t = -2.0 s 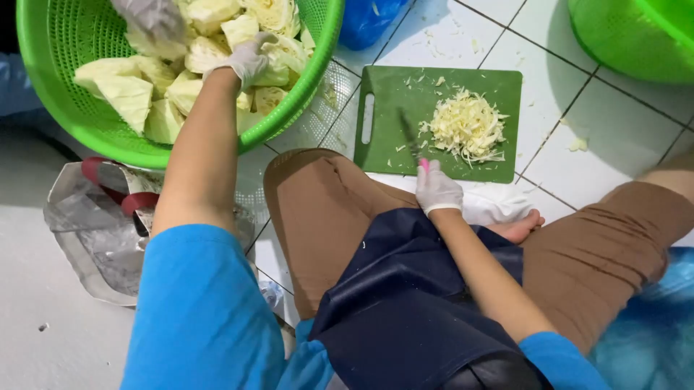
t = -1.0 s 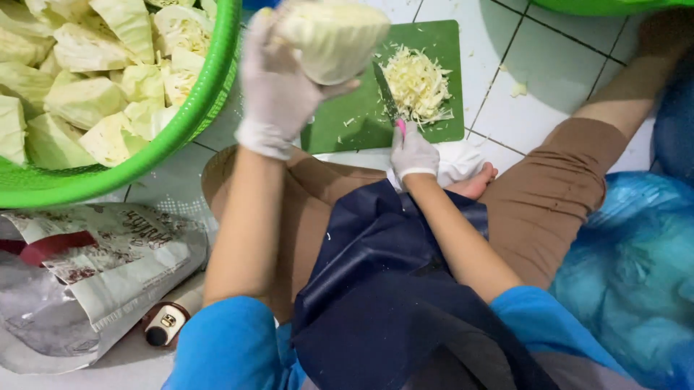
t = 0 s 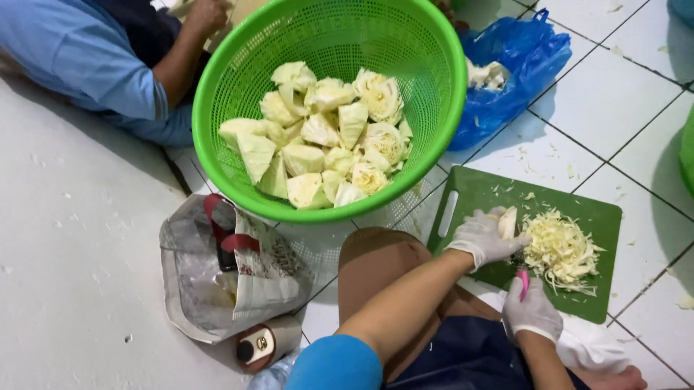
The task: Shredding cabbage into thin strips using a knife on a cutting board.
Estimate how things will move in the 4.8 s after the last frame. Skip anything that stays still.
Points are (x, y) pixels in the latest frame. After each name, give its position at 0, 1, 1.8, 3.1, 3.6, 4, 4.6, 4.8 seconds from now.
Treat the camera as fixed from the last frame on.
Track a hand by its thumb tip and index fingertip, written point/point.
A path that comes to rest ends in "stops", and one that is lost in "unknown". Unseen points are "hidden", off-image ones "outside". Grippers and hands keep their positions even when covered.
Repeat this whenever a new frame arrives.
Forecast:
knife with pink handle: (522, 271) (500, 258) (496, 246) (497, 228) (503, 241) (493, 246) (503, 236) (496, 239)
cabbage wedge: (506, 224) (492, 222) (489, 220) (491, 208) (473, 215) (480, 209) stops
left hand: (529, 239)/(501, 214) (505, 210)/(483, 210) (497, 209)/(477, 198) (498, 199)/(494, 188) (474, 210)/(468, 188) (487, 208)/(474, 186) stops
right hand: (516, 282)/(524, 292) (496, 282)/(506, 291) (495, 266)/(491, 263) (494, 247)/(502, 253) (501, 262)/(511, 269) (491, 267)/(495, 271) (500, 253)/(506, 264) (491, 259)/(498, 261)

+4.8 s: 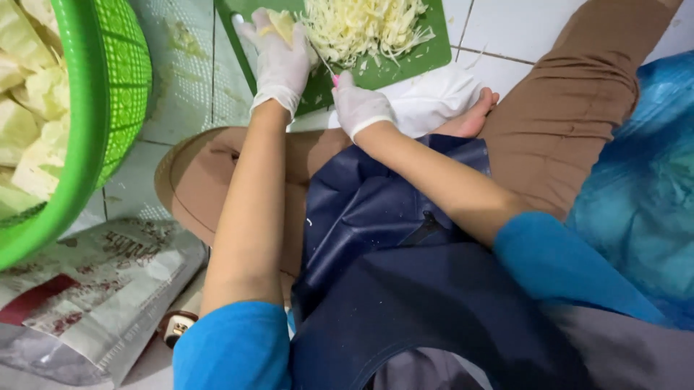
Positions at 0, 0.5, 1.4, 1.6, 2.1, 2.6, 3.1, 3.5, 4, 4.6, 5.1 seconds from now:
knife with pink handle: (325, 64) (319, 64) (321, 67) (320, 66) (316, 59) (322, 78) (322, 76) (319, 69) (314, 65) (314, 76) (310, 69)
cabbage wedge: (285, 35) (282, 38) (285, 45) (286, 38) (280, 24) (288, 56) (282, 43) (284, 37) (281, 50) (277, 44) (274, 34)
left hand: (299, 28)/(264, 10) (290, 33)/(259, 17) (288, 35)/(262, 26) (289, 27)/(262, 18) (281, 15)/outside (325, 76)/(271, 34) (295, 32)/(263, 30) (285, 27)/(254, 14) (276, 32)/(255, 27) (273, 29)/(257, 21) (260, 14)/(229, 13)
right hand: (336, 92)/(347, 86) (331, 89)/(341, 86) (333, 92)/(348, 97) (330, 92)/(345, 90) (325, 87)/(339, 87) (332, 106)/(345, 94) (332, 101)/(350, 97) (331, 82)/(335, 88) (328, 77)/(333, 89) (324, 105)/(339, 103) (320, 88)/(330, 91)

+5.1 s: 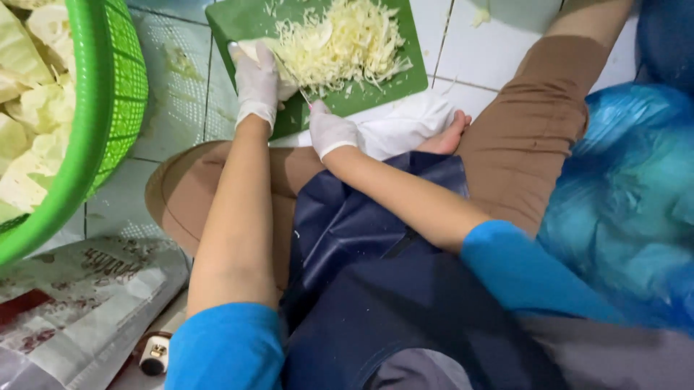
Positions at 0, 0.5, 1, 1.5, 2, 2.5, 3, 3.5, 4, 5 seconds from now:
cabbage wedge: (271, 65) (265, 64) (279, 84) (282, 84) (278, 77) (281, 78) (278, 83) (280, 78) (280, 78) (274, 64)
left hand: (260, 46)/(231, 45) (259, 46)/(232, 41) (258, 65)/(257, 66) (256, 76)/(246, 66) (272, 69)/(246, 58) (271, 68)/(259, 61) (270, 71)/(239, 60) (279, 65)/(247, 61) (277, 68)/(261, 69) (271, 57)/(253, 49)
right hand: (313, 113)/(322, 116) (313, 109)/(319, 105) (308, 112)/(321, 111) (316, 110)/(333, 107) (315, 114)/(324, 114) (311, 119)/(327, 112) (312, 114)/(325, 110) (321, 123)/(334, 121) (321, 127)/(335, 124) (314, 113)/(330, 113)

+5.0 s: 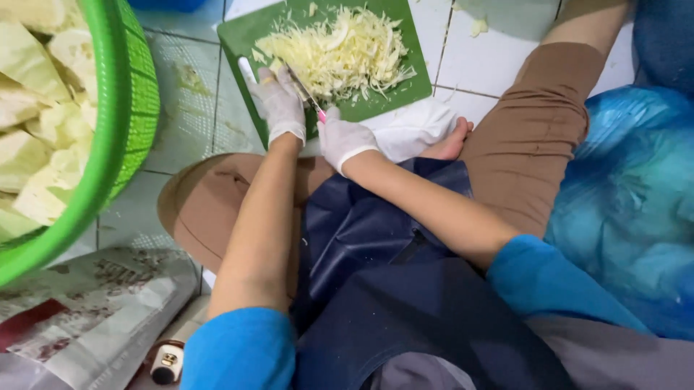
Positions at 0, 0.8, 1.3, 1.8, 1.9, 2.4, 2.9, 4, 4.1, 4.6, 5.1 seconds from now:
knife with pink handle: (312, 102) (328, 104) (328, 117) (324, 111) (326, 112) (327, 113) (327, 110) (324, 104) (327, 104) (324, 110) (320, 110)
cabbage wedge: (280, 78) (297, 97) (296, 91) (297, 94) (298, 91) (304, 106) (298, 94) stops
left hand: (277, 71)/(259, 64) (284, 84)/(281, 84) (296, 87)/(288, 86) (281, 88)/(281, 94) (291, 86)/(282, 91) (287, 102)/(288, 108) (291, 89)/(286, 99) (292, 88)/(285, 92) (285, 87)/(286, 96) (295, 86)/(290, 97) (290, 85)/(289, 95)
right hand: (320, 125)/(337, 124) (340, 123)/(356, 114) (349, 137)/(353, 135) (333, 133)/(350, 132) (336, 134)/(350, 132) (336, 131)/(350, 131) (337, 130)/(350, 129) (333, 124)/(345, 117) (335, 122)/(348, 120) (334, 129)/(344, 126) (332, 132)/(339, 129)

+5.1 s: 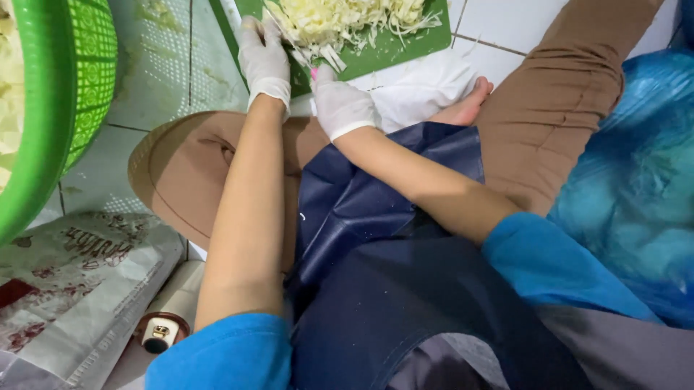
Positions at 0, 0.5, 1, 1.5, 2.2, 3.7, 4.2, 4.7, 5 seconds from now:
knife with pink handle: (305, 60) (305, 56) (305, 50) (302, 63) (313, 61) (282, 66) (285, 55) (309, 44) (352, 38)
cabbage wedge: (278, 30) (276, 28) (278, 26) (288, 47) (290, 49) (264, 38) (266, 41) (262, 35) (248, 2)
left hand: (268, 24)/(266, 36) (259, 23)/(262, 38) (272, 27)/(273, 38) (305, 58)/(285, 53) (286, 45)/(289, 52) (256, 45)/(253, 42) (264, 50)/(257, 48) (259, 51)/(248, 41) (251, 14)/(232, 21)
right hand: (319, 88)/(328, 84) (313, 83)/(328, 78) (315, 60)/(324, 67) (329, 76)/(333, 69) (323, 83)/(332, 82) (311, 91)/(319, 89) (314, 85)/(313, 80) (317, 71)/(334, 71) (360, 70)/(370, 74)

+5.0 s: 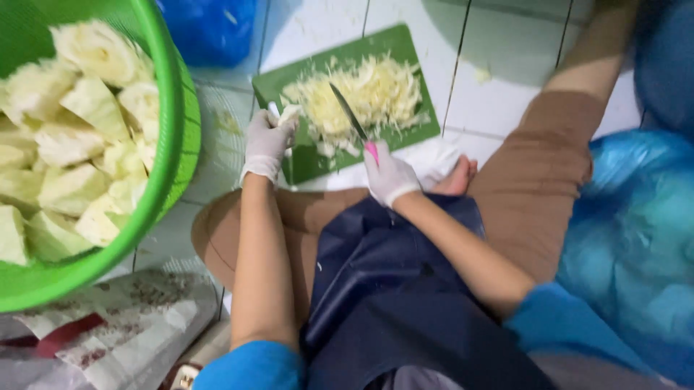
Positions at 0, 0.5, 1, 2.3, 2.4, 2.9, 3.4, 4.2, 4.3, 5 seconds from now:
knife with pink handle: (360, 132) (364, 134) (340, 156) (444, 95) (455, 99) (507, 93) (546, 70) (628, 92) (630, 99) (638, 83)
green cutting board: (346, 105) (346, 105) (332, 113) (348, 113) (348, 123) (350, 137) (332, 128) hidden hidden outside
pile of shredded cabbage: (356, 97) (356, 97) (356, 97) (361, 106) (362, 112) (366, 116) (332, 98) hidden hidden hidden
left hand: (290, 122)/(277, 127) (302, 132)/(283, 130) (302, 160)/(296, 155) (300, 158)/(290, 154) (297, 162)/(280, 147) (283, 210)/(264, 189) (273, 232)/(245, 208) unknown
right hand: (367, 153)/(376, 156) (369, 156)/(378, 160) (348, 174)/(361, 173) (445, 130)/(449, 119) (448, 135)/(450, 123) (483, 134)/(488, 127) (493, 112)/(516, 116) (601, 125)/(580, 102) (605, 130)/(585, 115) (611, 117)/(613, 105)

